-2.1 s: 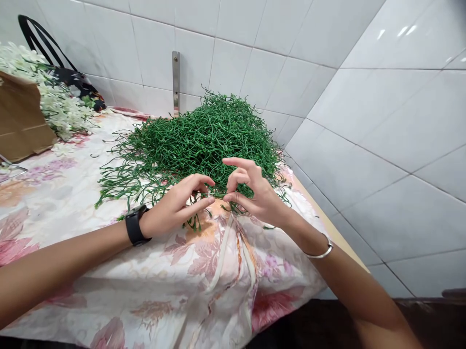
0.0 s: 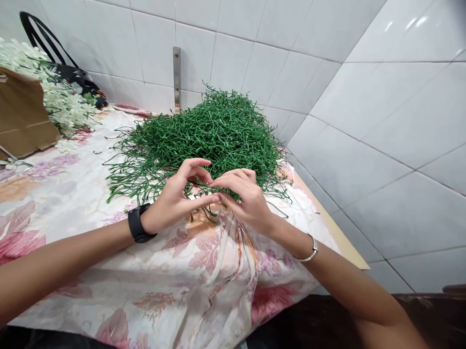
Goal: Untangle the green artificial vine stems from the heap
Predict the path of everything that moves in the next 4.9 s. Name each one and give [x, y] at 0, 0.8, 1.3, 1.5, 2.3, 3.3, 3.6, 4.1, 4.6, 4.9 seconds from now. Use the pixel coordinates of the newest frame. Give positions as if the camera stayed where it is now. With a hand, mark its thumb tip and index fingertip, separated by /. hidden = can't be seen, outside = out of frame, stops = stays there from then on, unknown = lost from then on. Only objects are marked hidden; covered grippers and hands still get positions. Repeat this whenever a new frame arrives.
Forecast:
tangled bunch of green vine stems: [202, 194] [204, 197] [200, 198] [201, 197] [202, 202] [188, 200] [192, 200] [197, 199] stops
green vine stem: hidden [218, 189] [213, 188] [213, 188] [223, 190] [278, 154] hidden hidden hidden hidden
left hand: [218, 199]/[213, 163] [216, 195]/[219, 190] [213, 192]/[212, 188] [212, 194]/[212, 189] [214, 195]/[214, 198] [197, 179]/[197, 173] [207, 190]/[207, 175] [213, 199]/[214, 174] [210, 199]/[210, 169] [209, 200]/[211, 168]
right hand: [218, 192]/[211, 187] [225, 188]/[224, 173] [218, 201]/[214, 182] [220, 197]/[214, 181] [230, 181]/[231, 168] [281, 143]/[291, 139] [244, 165]/[244, 155] [216, 197]/[215, 195] [216, 199]/[218, 181] [216, 205]/[216, 172]

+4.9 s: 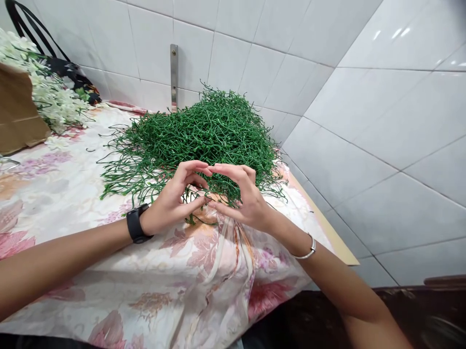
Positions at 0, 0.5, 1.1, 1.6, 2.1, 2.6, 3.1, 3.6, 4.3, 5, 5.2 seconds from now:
tangled bunch of green vine stems: [197, 199] [197, 200] [195, 209] [197, 210] [198, 212] [191, 207] [194, 206] [191, 200] [205, 203] [201, 197] [197, 196]
green vine stem: hidden hidden [218, 194] [221, 195] [228, 198] [353, 148] hidden hidden hidden hidden hidden
left hand: [208, 198]/[211, 167] [206, 199]/[213, 170] [210, 192]/[208, 200] [210, 195]/[206, 205] [207, 203]/[208, 210] [200, 193]/[201, 203] [194, 192]/[211, 189] [201, 208]/[215, 165] [207, 215]/[229, 178] [212, 198]/[215, 186] [210, 194]/[210, 187]
right hand: [214, 204]/[215, 170] [216, 197]/[211, 170] [226, 189]/[220, 176] [233, 185]/[223, 180] [236, 189]/[247, 185] [328, 145]/[343, 146] [245, 165]/[237, 160] [221, 191]/[217, 186] [205, 208]/[203, 199] [224, 187]/[221, 190] [227, 185]/[223, 189]

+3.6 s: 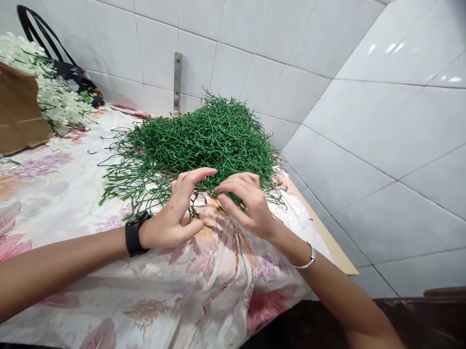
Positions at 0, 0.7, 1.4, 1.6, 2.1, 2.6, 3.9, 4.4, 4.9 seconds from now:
tangled bunch of green vine stems: [192, 207] [206, 209] [202, 203] [198, 201] [197, 204] [200, 205] [199, 211] [197, 212] [194, 214]
green vine stem: hidden hidden hidden hidden hidden [216, 202] [220, 204] [225, 198] [260, 166]
left hand: [202, 214]/[217, 172] [207, 221]/[230, 185] [213, 204]/[216, 192] [211, 201]/[211, 193] [206, 196]/[208, 189] [210, 208]/[215, 199] [214, 211]/[215, 211] [213, 205]/[210, 213] [210, 208]/[216, 208]
right hand: [222, 197]/[218, 193] [205, 214]/[203, 204] [225, 194]/[222, 196] [228, 192]/[223, 195] [220, 200]/[215, 190] [214, 210]/[210, 195] [222, 199]/[216, 187] [236, 182]/[241, 178] [265, 161]/[264, 154]

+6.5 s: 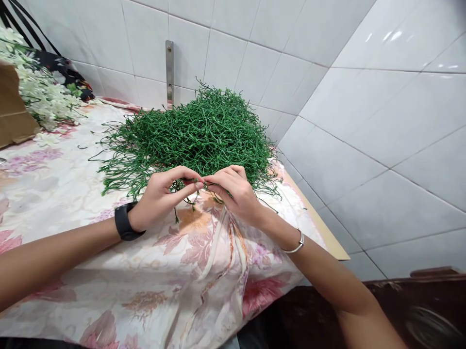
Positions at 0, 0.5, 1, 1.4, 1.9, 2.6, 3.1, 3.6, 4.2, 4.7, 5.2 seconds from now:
tangled bunch of green vine stems: [189, 194] [191, 200] [189, 205] [180, 202] [182, 197] [190, 204] [206, 200] [194, 195] [200, 198] [200, 200] [196, 201]
green vine stem: [204, 184] [212, 190] [219, 195] [277, 150] hidden hidden hidden hidden hidden hidden hidden
green vine stem: hidden hidden hidden hidden hidden [205, 184] [219, 181] [208, 179] [215, 184] [215, 187] [212, 187]
left hand: [202, 186]/[203, 182] [204, 192]/[206, 195] [205, 196]/[203, 203] [193, 184]/[193, 191] [194, 184]/[200, 175] [201, 186]/[201, 178] [203, 193]/[206, 181] [203, 185]/[201, 181] [200, 191]/[202, 186] [202, 192]/[202, 188] [205, 196]/[203, 188]
right hand: [212, 187]/[204, 181] [221, 181]/[213, 186] [219, 186]/[214, 193] [280, 140]/[274, 141] [237, 163]/[228, 152] [195, 204]/[196, 204] [212, 189]/[208, 190] [209, 187]/[204, 182] [215, 183]/[209, 188] [219, 184]/[210, 185] [207, 192]/[205, 188]

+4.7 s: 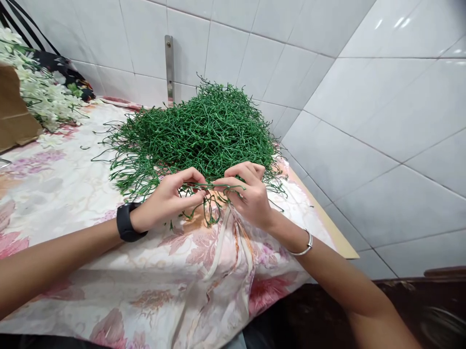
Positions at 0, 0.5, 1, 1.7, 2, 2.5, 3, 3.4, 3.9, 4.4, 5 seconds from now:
green vine stem: [220, 186] [217, 186] [219, 189] [222, 187] [220, 187] [223, 191] [222, 190] [219, 197] [224, 193] [232, 179] [235, 177]
left hand: [206, 192]/[207, 187] [210, 195]/[207, 187] [206, 194]/[208, 188] [211, 192]/[209, 195] [208, 193]/[209, 191] [208, 198]/[210, 195] [207, 192]/[208, 192] [206, 196]/[212, 197] [211, 191]/[208, 198] [215, 185]/[217, 191] [215, 187]/[218, 193]
right hand: [223, 183]/[214, 184] [212, 191]/[209, 187] [214, 191]/[210, 188] [213, 197]/[210, 190] [209, 197]/[209, 189] [209, 202]/[206, 191] [219, 189]/[213, 190] [219, 191]/[215, 195] [227, 178]/[229, 161] [234, 181]/[245, 161] [238, 184]/[243, 161]

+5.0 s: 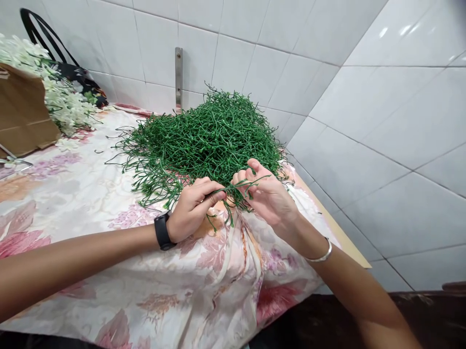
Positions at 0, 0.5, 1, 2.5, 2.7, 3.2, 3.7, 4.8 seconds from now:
tangled bunch of green vine stems: [215, 206] [209, 195] [201, 183] [195, 176] [197, 175] [196, 189] [209, 188] [215, 195]
green vine stem: [244, 183] [241, 157] [222, 138] [206, 127] [218, 137] [229, 151] [230, 152] [232, 161]
left hand: [225, 192]/[227, 199] [218, 188]/[216, 198] [210, 177]/[209, 186] [207, 169]/[207, 179] [214, 174]/[202, 148] [221, 157]/[215, 174] [224, 172]/[220, 180] [226, 177]/[222, 185]
right hand: [247, 190]/[252, 167] [249, 161]/[264, 141] [231, 136]/[247, 117] [213, 114]/[232, 107] [222, 120]/[240, 121] [234, 139]/[248, 138] [244, 165]/[233, 152] [236, 156]/[237, 159]

